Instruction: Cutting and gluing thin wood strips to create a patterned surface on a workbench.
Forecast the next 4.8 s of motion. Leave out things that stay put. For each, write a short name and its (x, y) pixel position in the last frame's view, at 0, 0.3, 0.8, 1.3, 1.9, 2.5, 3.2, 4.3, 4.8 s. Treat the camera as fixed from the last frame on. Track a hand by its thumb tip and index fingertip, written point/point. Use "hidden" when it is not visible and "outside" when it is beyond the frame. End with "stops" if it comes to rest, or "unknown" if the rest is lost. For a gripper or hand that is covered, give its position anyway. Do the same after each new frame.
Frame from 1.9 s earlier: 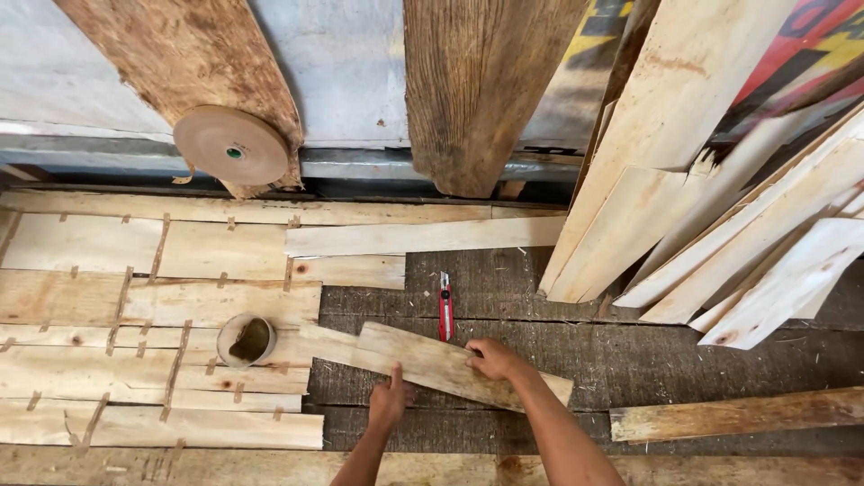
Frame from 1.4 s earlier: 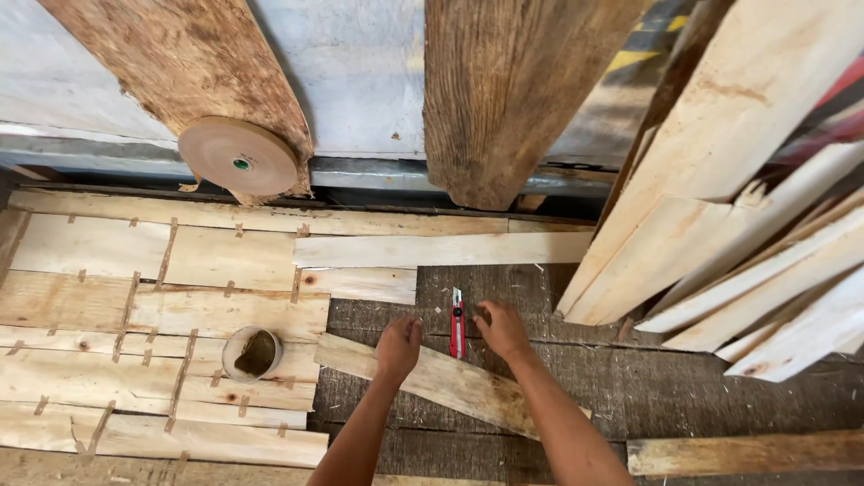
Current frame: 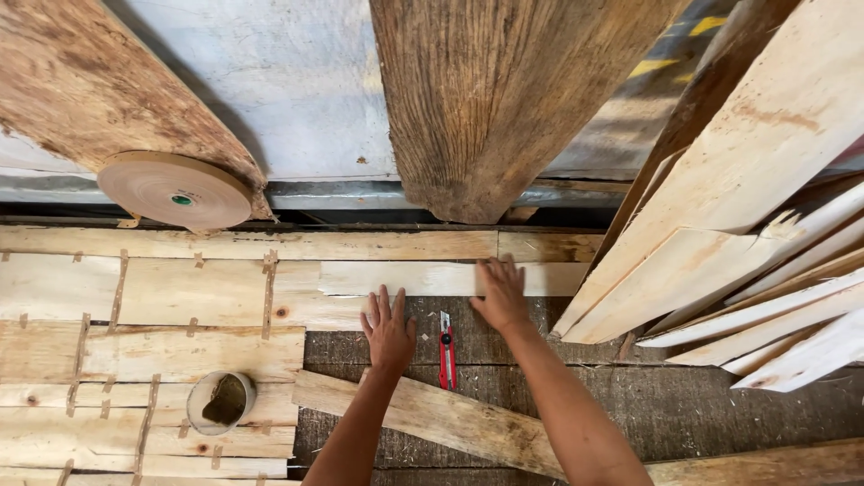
white veneer strip: (454, 278) (458, 280) (459, 281) (473, 280) (478, 281) (484, 279) stops
left hand: (412, 316)/(400, 287) (406, 317)/(401, 289) (410, 319)/(405, 290) (425, 321)/(424, 293) (437, 323)/(442, 294) (450, 325)/(461, 296) stops
right hand: (471, 303)/(482, 257) (429, 303)/(428, 265) (436, 303)/(437, 262) (471, 303)/(472, 258) (461, 305)/(461, 266) (482, 301)/(482, 262) (465, 305)/(465, 264) (472, 296)/(465, 266) (474, 305)/(479, 283)

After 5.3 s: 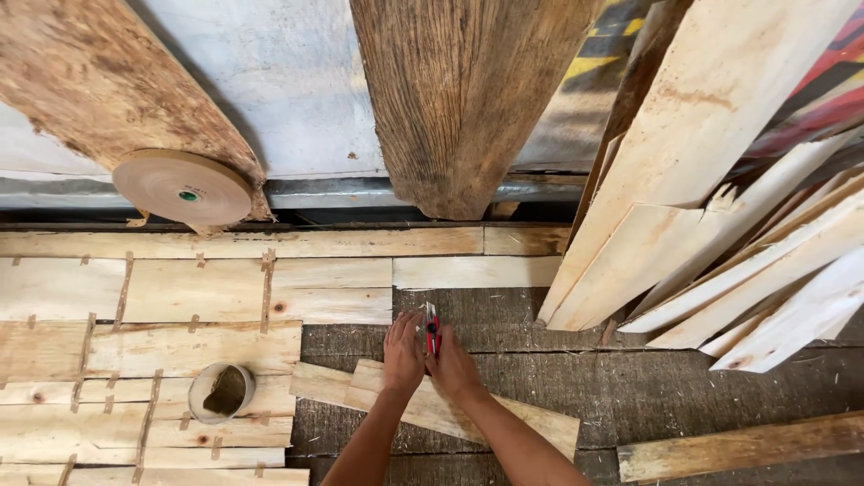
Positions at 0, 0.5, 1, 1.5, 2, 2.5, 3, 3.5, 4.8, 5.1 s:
red utility knife: (432, 335) (509, 314) (541, 258) (548, 251) (543, 239) (543, 238) (538, 238) (541, 239) (547, 253) (553, 266)
left hand: (414, 333)/(419, 314) (439, 338)/(441, 318) (482, 305)/(485, 281) (483, 302)/(483, 274) (496, 298)/(493, 271) (498, 300)/(492, 272) (484, 307)/(491, 272) (485, 304)/(492, 271) (479, 308)/(492, 270) (475, 306)/(493, 270)
right hand: (426, 354)/(439, 336) (492, 323)/(498, 312) (509, 300)/(524, 270) (516, 299)/(530, 268) (511, 297)/(518, 260) (506, 298)/(515, 264) (502, 299)/(511, 263) (504, 301)/(514, 265) (502, 316)/(512, 282) (507, 330)/(518, 294)

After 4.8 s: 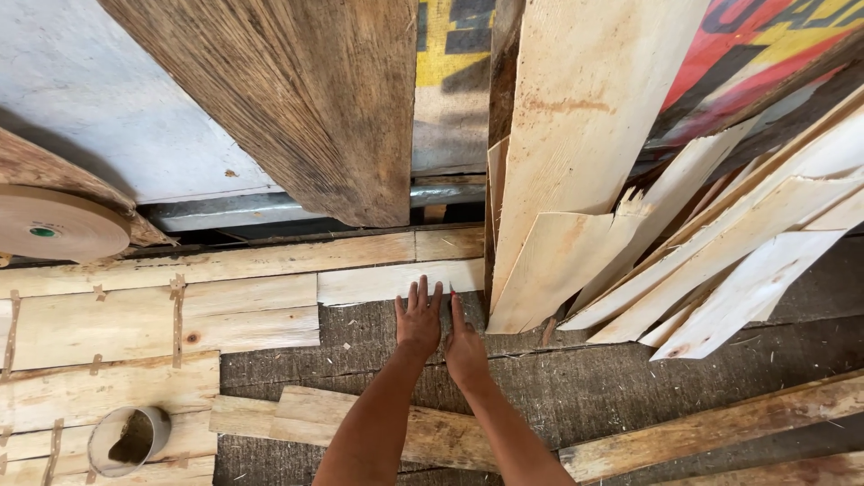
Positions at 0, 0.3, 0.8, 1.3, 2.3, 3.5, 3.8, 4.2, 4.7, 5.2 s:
red utility knife: (454, 296) (458, 309) (456, 278) (454, 279) (452, 278) (459, 310) (455, 284) (455, 277) stops
right hand: (450, 332)/(459, 295) (455, 348)/(465, 308) (456, 305)/(464, 270) (456, 304)/(463, 270) (453, 304)/(458, 268) (460, 339)/(468, 304) (458, 312)/(465, 278) (457, 302)/(461, 269) stops

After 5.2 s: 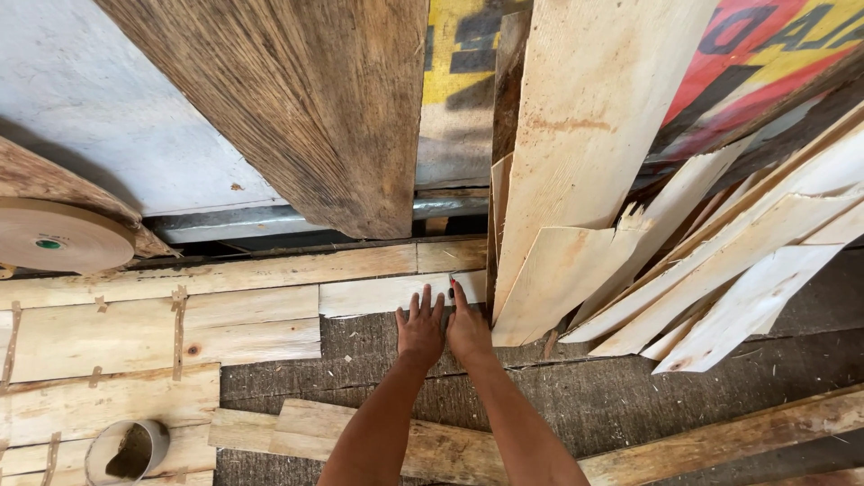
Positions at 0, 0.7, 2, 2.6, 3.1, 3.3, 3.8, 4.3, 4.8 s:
red utility knife: (452, 289) (454, 296) (456, 291) (453, 294) (453, 292) (454, 298) (453, 300) (456, 303) (456, 312)
right hand: (452, 314)/(459, 280) (454, 327)/(462, 291) (458, 314)/(463, 282) (454, 317)/(461, 283) (452, 321)/(459, 285) (452, 328)/(462, 295) (453, 327)/(462, 295) (456, 335)/(463, 296) (456, 343)/(465, 306)

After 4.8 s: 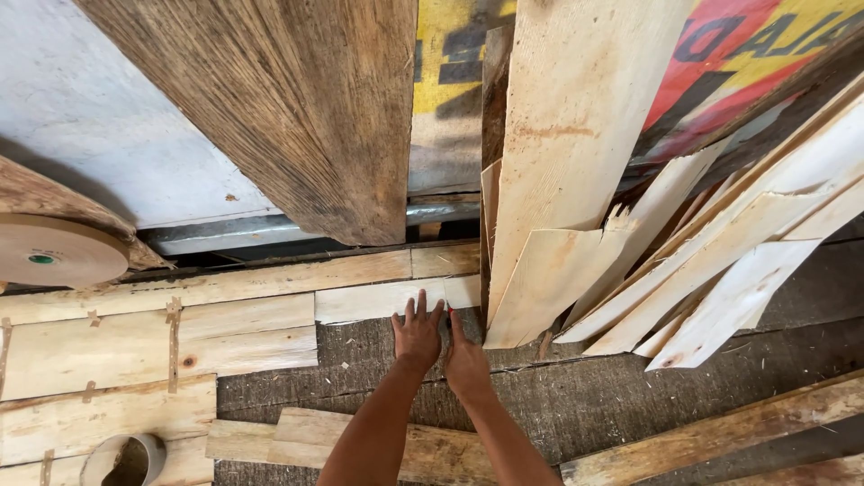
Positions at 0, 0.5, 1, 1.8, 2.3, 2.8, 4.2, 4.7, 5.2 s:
white veneer strip: (397, 298) (397, 299) (396, 297) (398, 298) (397, 299) (397, 297) (403, 306) (403, 301) (386, 321)
red utility knife: (451, 316) (453, 326) (456, 334) (452, 293) (448, 297) (451, 314) (471, 401) stops
left hand: (431, 334)/(440, 299) (428, 336)/(440, 299) (431, 334)/(440, 298) (428, 337)/(434, 295) (439, 333)/(435, 295) (427, 337)/(434, 294) (367, 323)/(337, 312) (363, 305)/(366, 305) (336, 327)/(338, 329)
right hand: (452, 346)/(459, 309) (451, 355)/(461, 319) (457, 366)/(465, 331) (454, 319)/(460, 286) (451, 324)/(455, 290) (451, 346)/(458, 309) (448, 325)/(470, 296) (453, 327)/(471, 303) (456, 328)/(468, 304)

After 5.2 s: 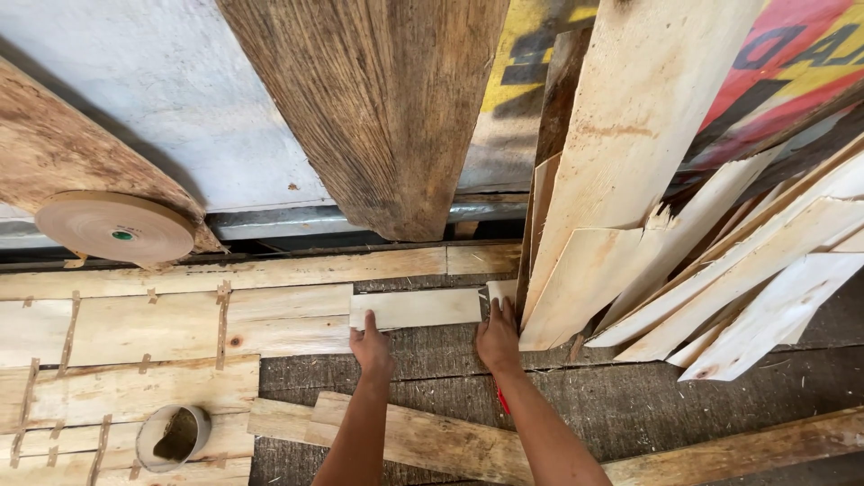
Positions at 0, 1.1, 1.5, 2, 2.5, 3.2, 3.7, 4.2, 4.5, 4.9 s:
white veneer strip: (416, 309) (403, 357) (394, 355) (393, 353) (398, 349) (427, 333) (417, 303) (424, 297) stops
left hand: (369, 311)/(369, 314) (437, 337)/(428, 320) (428, 329)/(423, 324) (428, 329)/(425, 323) (428, 330)/(433, 325) (438, 314)/(432, 292) (408, 313)/(405, 313) (415, 326)/(403, 325) (416, 330)/(400, 305) (418, 332)/(400, 304)
right hand: (485, 319)/(497, 297) (463, 320)/(460, 325) (485, 301)/(483, 300) (483, 297)/(485, 297) (462, 279)/(467, 267) (483, 297)/(478, 285) (433, 340)/(447, 298) (441, 323)/(443, 279) (438, 320)/(436, 279) (438, 314)/(434, 281)

